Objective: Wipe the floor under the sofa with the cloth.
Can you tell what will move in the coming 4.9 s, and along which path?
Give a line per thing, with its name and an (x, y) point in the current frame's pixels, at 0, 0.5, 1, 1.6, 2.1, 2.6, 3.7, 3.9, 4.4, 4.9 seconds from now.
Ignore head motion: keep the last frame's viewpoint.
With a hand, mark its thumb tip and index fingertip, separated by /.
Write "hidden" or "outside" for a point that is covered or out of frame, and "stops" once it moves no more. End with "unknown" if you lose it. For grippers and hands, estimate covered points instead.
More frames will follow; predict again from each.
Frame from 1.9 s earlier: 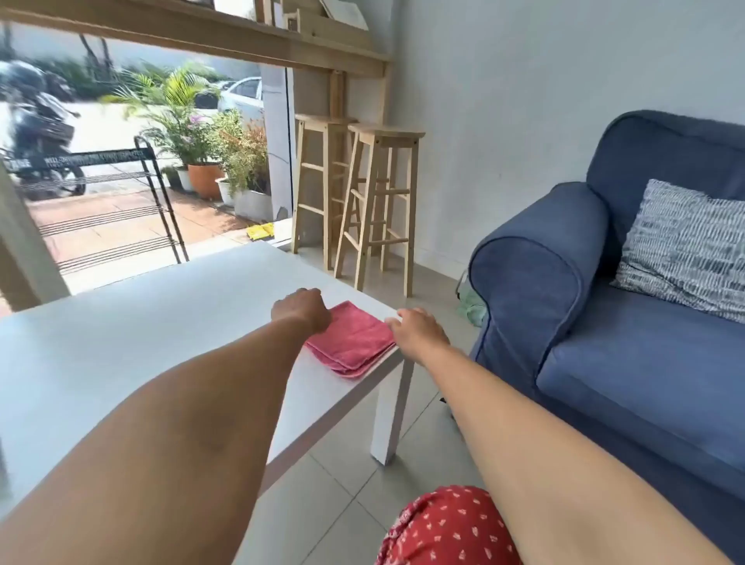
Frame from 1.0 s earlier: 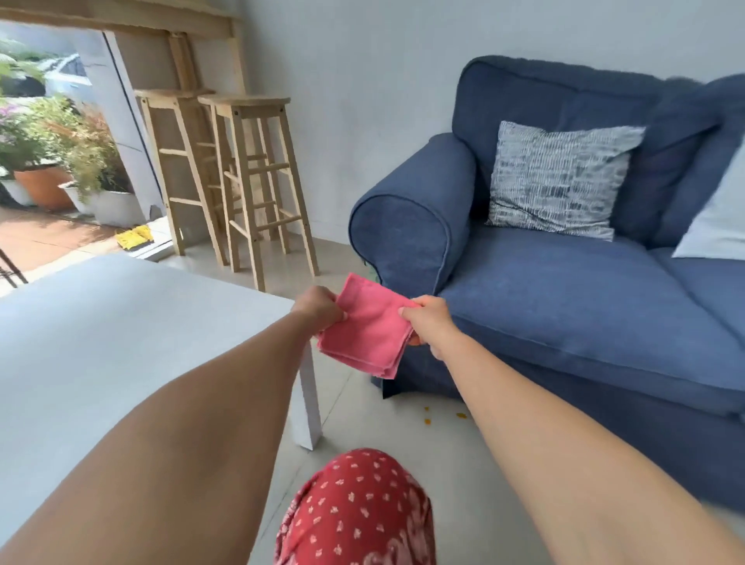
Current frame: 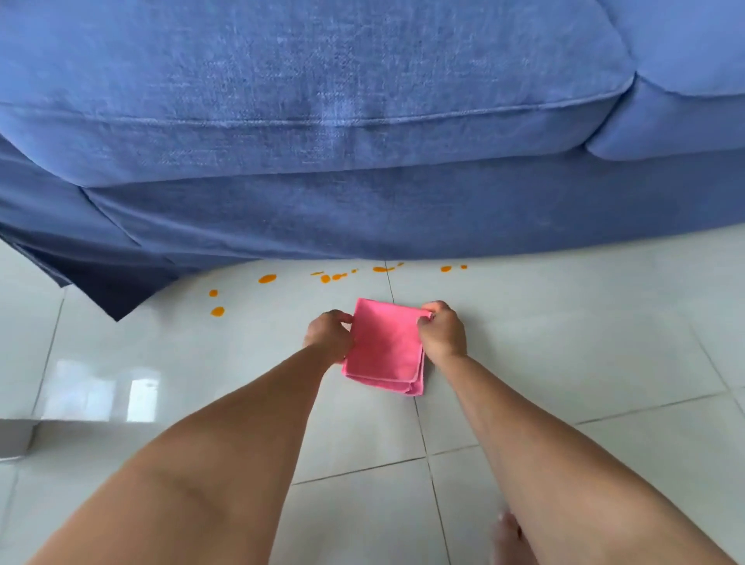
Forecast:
pink cloth: (387, 346) (408, 338) (503, 297) (478, 291) (401, 312) (360, 294) (348, 281) (336, 314) (294, 330) (254, 276)
left hand: (345, 338)/(355, 321) (348, 322)/(348, 295) (358, 325)/(342, 296) (358, 326)/(343, 295) (314, 318)/(297, 292) (302, 321)/(287, 295) (291, 328)/(286, 300) (290, 330)/(284, 300) (189, 347)/(161, 327) (182, 349)/(159, 327)
right hand: (423, 322)/(423, 311) (382, 370)/(394, 334) (474, 296)/(502, 282) (458, 301)/(467, 277) (387, 338)/(381, 307) (337, 312)/(344, 284) (324, 292)/(330, 266) (327, 343)/(316, 314) (279, 362)/(271, 328) (231, 276)/(242, 259)

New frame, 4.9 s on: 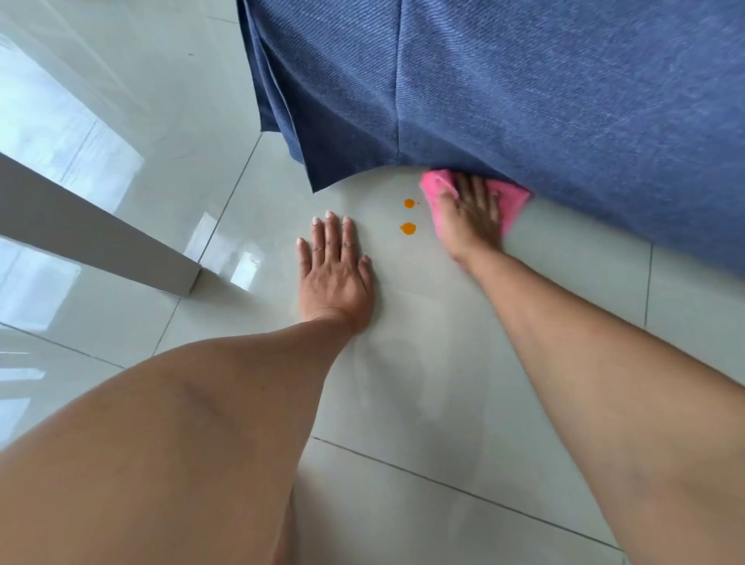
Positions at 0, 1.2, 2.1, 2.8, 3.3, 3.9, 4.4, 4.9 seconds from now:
pink cloth: (473, 202) (490, 218) (524, 291) (715, 357) (692, 372) (721, 294) outside outside
left hand: (358, 256)/(341, 219) (352, 257)/(341, 220) (437, 258)/(427, 216) (542, 286)/(547, 243) (590, 295)/(593, 252) (583, 293)/(594, 250) (576, 291)/(596, 248) (461, 257)/(444, 217)
right hand: (444, 191)/(456, 174) (445, 224)/(463, 190) (498, 331)/(484, 285) (672, 385)/(672, 332) (657, 408)/(641, 358) (677, 283)/(699, 262) outside (723, 330)/outside

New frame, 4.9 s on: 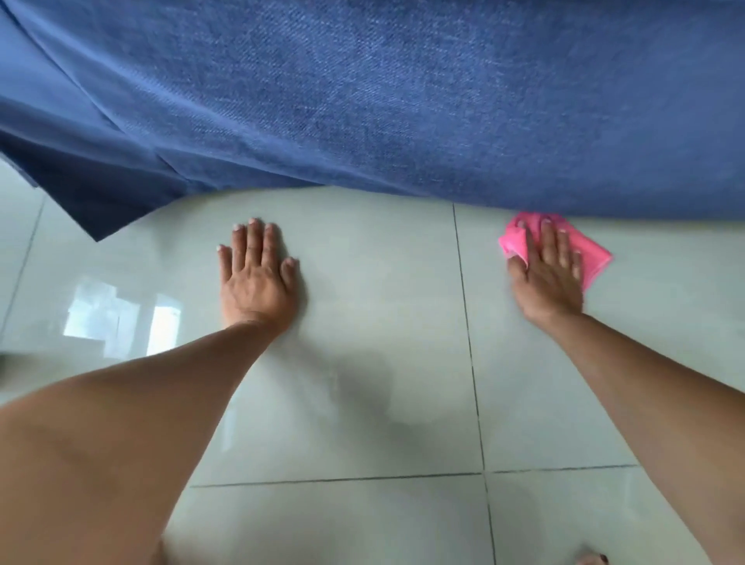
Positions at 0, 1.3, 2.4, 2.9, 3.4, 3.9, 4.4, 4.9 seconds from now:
pink cloth: (554, 252) (378, 232) (232, 283) (263, 246) (429, 242) (570, 261) (578, 287) (543, 247)
left hand: (285, 259)/(264, 226) (169, 281)/(150, 247) (164, 287)/(142, 247) (164, 286)/(149, 248) (261, 261)/(250, 231) (390, 258)/(383, 224) (418, 253)/(416, 212) (419, 253)/(416, 212)
right hand: (518, 257)/(532, 222) (357, 270)/(351, 227) (215, 331)/(192, 292) (224, 282)/(224, 241) (384, 251)/(400, 217) (529, 263)/(545, 232) (556, 323)/(542, 282) (507, 269)/(510, 229)

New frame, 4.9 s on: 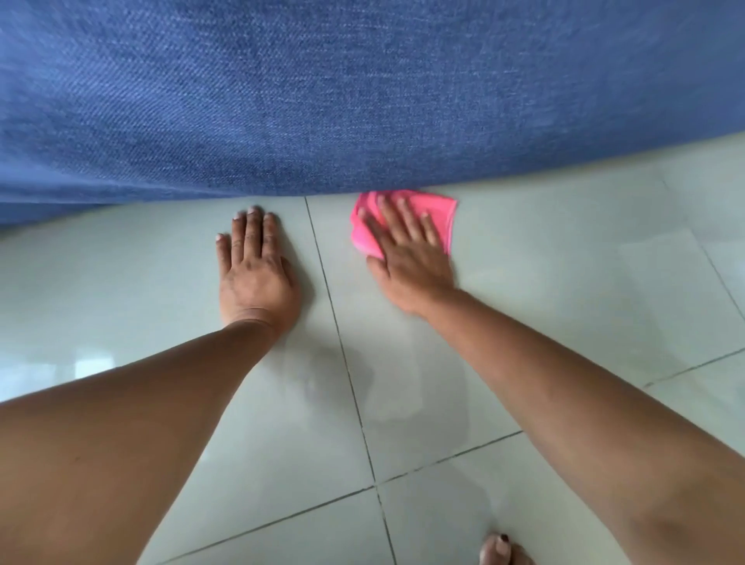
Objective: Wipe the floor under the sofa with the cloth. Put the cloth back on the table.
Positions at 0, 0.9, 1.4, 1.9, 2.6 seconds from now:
pink cloth: (404, 226) (296, 256) (36, 453) hidden hidden
left hand: (274, 259)/(261, 213) (241, 263)/(242, 217) outside unknown
right hand: (372, 256)/(370, 213) (254, 296)/(253, 243) outside unknown

